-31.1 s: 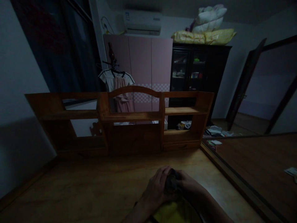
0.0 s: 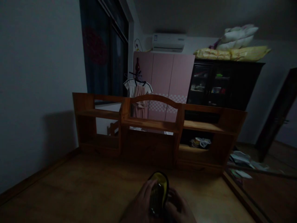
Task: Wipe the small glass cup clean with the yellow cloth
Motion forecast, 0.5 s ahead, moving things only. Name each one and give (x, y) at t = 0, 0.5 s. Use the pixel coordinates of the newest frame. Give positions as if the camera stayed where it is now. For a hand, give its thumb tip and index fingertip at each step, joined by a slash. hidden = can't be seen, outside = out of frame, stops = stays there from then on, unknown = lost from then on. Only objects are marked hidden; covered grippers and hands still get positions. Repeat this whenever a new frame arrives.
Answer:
yellow cloth with dark trim: (159, 189) (152, 189)
left hand: (158, 214)/(157, 181) outside/(166, 190)

